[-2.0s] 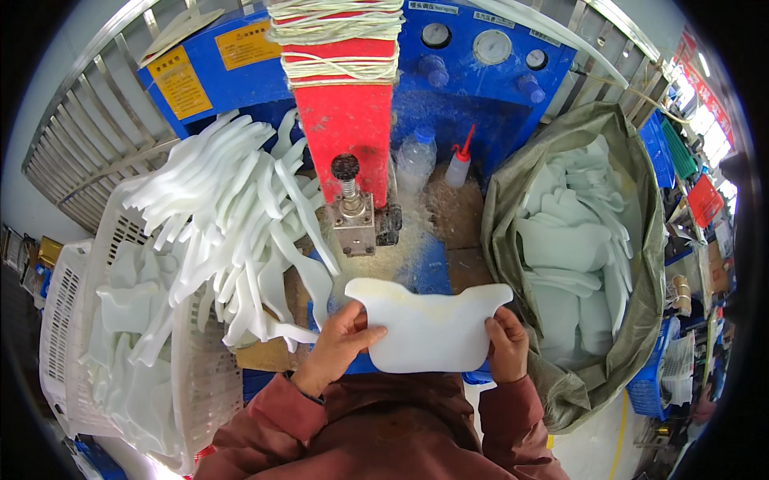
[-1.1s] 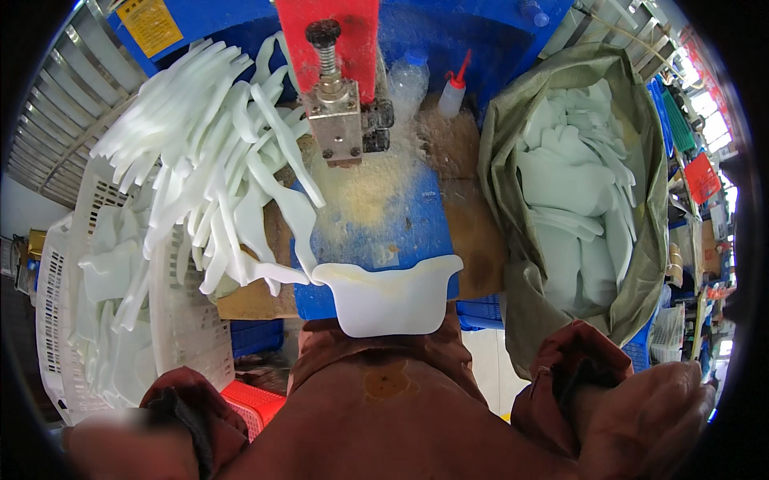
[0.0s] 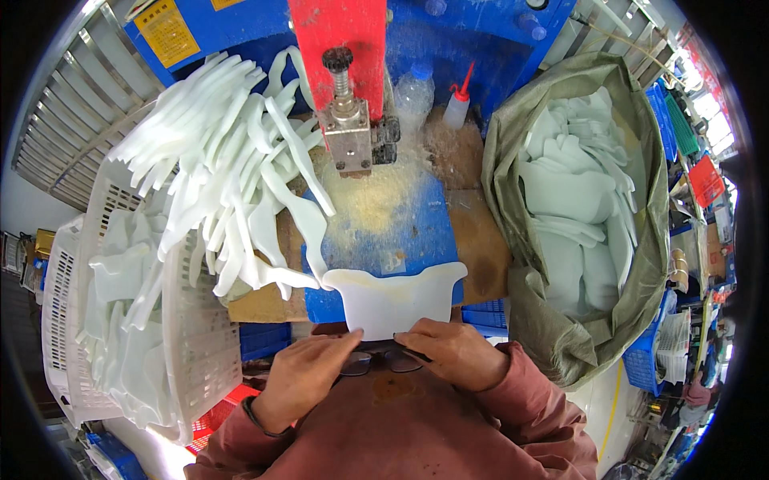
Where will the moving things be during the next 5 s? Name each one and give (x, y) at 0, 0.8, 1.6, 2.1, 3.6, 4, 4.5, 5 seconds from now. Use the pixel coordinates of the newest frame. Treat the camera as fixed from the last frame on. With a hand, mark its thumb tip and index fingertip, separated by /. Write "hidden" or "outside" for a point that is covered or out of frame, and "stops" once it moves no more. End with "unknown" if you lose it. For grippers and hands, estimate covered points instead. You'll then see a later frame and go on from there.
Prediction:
black-framed eyeglasses: (379, 358) outside hidden hidden hidden hidden hidden hidden
curved white foam strip: hidden hidden hidden hidden (385, 338) (409, 322) (397, 299) (394, 297)
left hand: (343, 360)/(351, 332) (171, 5)/(182, 5) outside (248, 273)/(252, 256) (361, 339)/(365, 322) (324, 316)/(320, 296) (329, 295)/(325, 282) (329, 287)/(325, 283)
right hand: (416, 356)/(404, 340) (426, 312)/(418, 285) (441, 320)/(432, 306) (400, 315)/(391, 298) (403, 369)/(396, 325) (420, 346)/(408, 312) (400, 327)/(387, 293) (389, 320)/(378, 285)

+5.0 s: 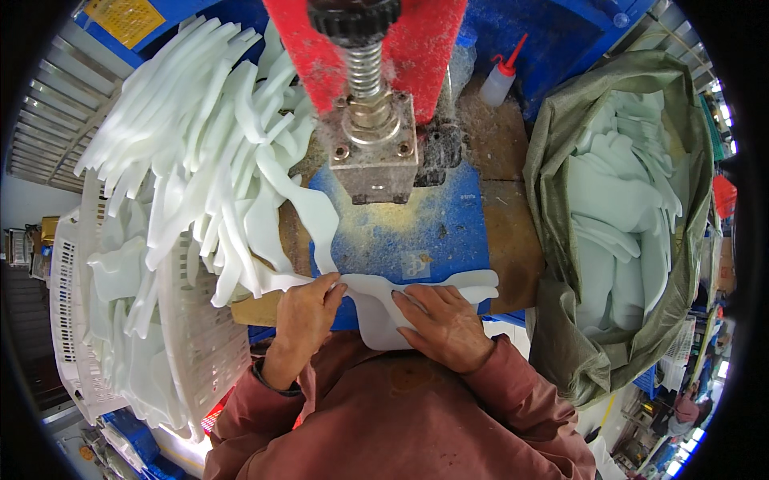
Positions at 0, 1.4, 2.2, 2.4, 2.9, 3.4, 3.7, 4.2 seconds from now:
wide white foam panel: (406, 312) (424, 319) (419, 321) (422, 321) (415, 315) (415, 315) (415, 315) (419, 308)
left hand: (342, 288)/(337, 282) (379, 294)/(381, 275) (379, 294)/(380, 274) (390, 303)/(394, 279) (435, 319)/(442, 297) (436, 318)/(442, 296) (435, 319)/(442, 297) (442, 304)/(444, 298)
right hand: (407, 331)/(397, 295) (468, 310)/(469, 290) (463, 286)/(458, 274) (460, 287)/(456, 271) (483, 292)/(485, 280) (488, 284)/(490, 276) (487, 282)/(491, 276) (490, 279)/(497, 274)

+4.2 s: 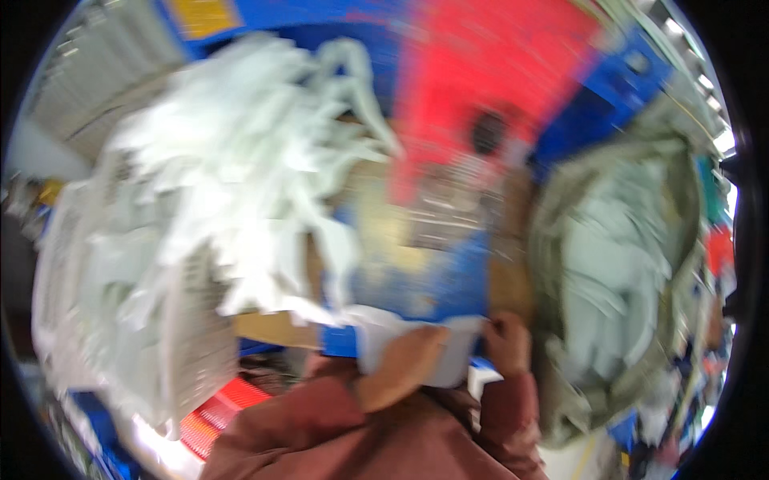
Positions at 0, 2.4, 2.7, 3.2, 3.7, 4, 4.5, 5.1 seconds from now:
right hand: (484, 326)/(490, 323) (655, 264)/(656, 255) (677, 266)/(678, 257) (651, 328)/(657, 317) (639, 335)/(648, 326) (634, 336)/(641, 326) (609, 339)/(628, 324) (623, 319)/(639, 298)

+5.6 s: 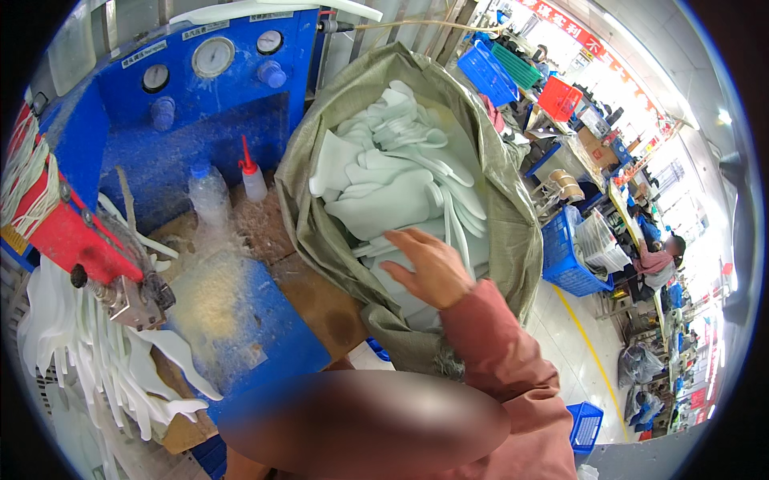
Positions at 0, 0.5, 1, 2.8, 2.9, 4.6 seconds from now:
wide white foam panel: (384, 206) (390, 201) (374, 216) (176, 401) (174, 402) (201, 348)
left hand: (279, 433)/(276, 417) (283, 443)/(279, 427) (296, 422)/(287, 399) (144, 424)/(128, 402) (140, 425)/(124, 403) (156, 369)/(146, 343)
right hand: (387, 262)/(389, 229) (336, 180)/(337, 171) (438, 238)/(426, 222) (200, 352)/(200, 353) (195, 353)/(194, 354) (238, 293)/(229, 282)

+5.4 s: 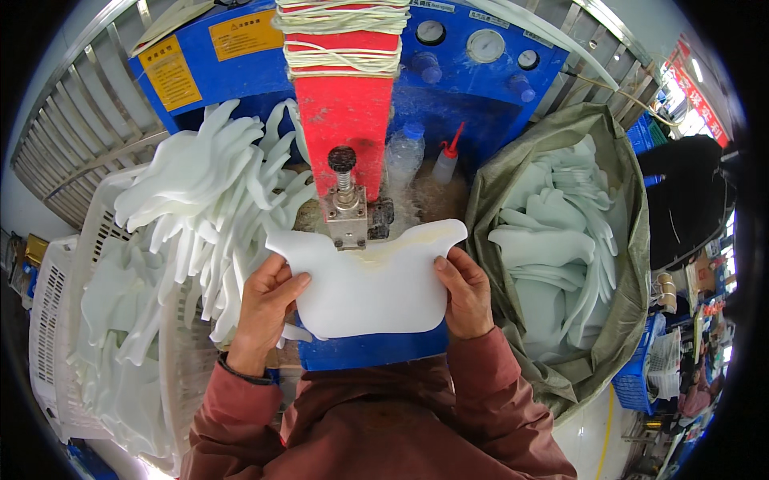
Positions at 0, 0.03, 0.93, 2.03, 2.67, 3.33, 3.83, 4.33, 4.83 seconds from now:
wide white foam panel: (370, 286) (372, 286) (417, 304) (407, 348) (408, 348) (403, 348) (396, 352) (401, 343) (401, 343)
curved white foam strip: (297, 266) (297, 266) (297, 266) (297, 266) (297, 266) (300, 271) (338, 317) (384, 405) (399, 385)
left hand: (306, 275)/(307, 251) (308, 275)/(310, 249) (358, 292)/(359, 266) (350, 352)/(352, 331) (320, 342)/(319, 324) (326, 308)/(300, 270) (318, 351)/(319, 328) (352, 387)/(364, 373) (326, 362)/(329, 348)
right hand: (439, 262)/(428, 248) (441, 262)/(430, 248) (487, 283)/(476, 268) (457, 332)/(452, 323) (457, 339)/(463, 337) (450, 344)/(453, 339) (422, 367)/(424, 348) (395, 425)/(379, 385) (396, 409)/(393, 366)

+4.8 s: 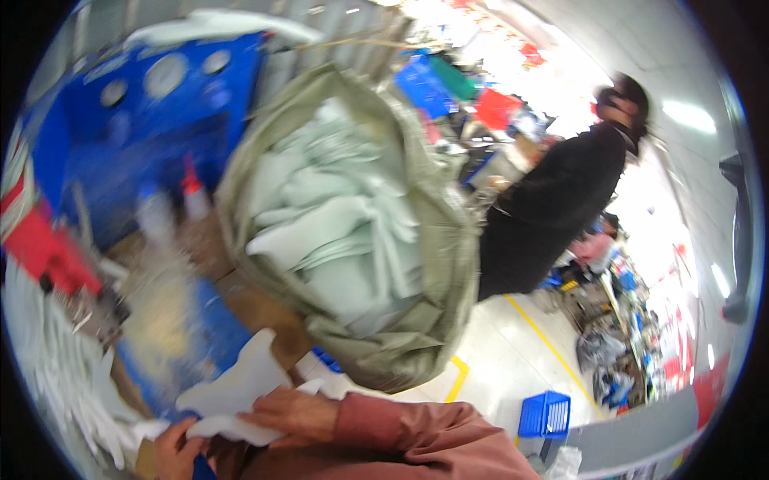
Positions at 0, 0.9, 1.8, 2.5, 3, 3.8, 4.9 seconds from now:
curved white foam strip: (246, 428) hidden (234, 395) (231, 386) stops
left hand: (200, 436)/(195, 422) (198, 426)/(188, 406) (196, 418)/(188, 405) (190, 408)/(185, 398) (187, 405)/(183, 397) (188, 405)/(185, 396) (218, 394)/(217, 380)
right hand: (280, 444)/(242, 411) (272, 423)/(243, 392) (264, 416)/(235, 400) (255, 407)/(227, 389) (253, 406)/(224, 388) (252, 402)/(228, 387) (265, 372)/(255, 363)

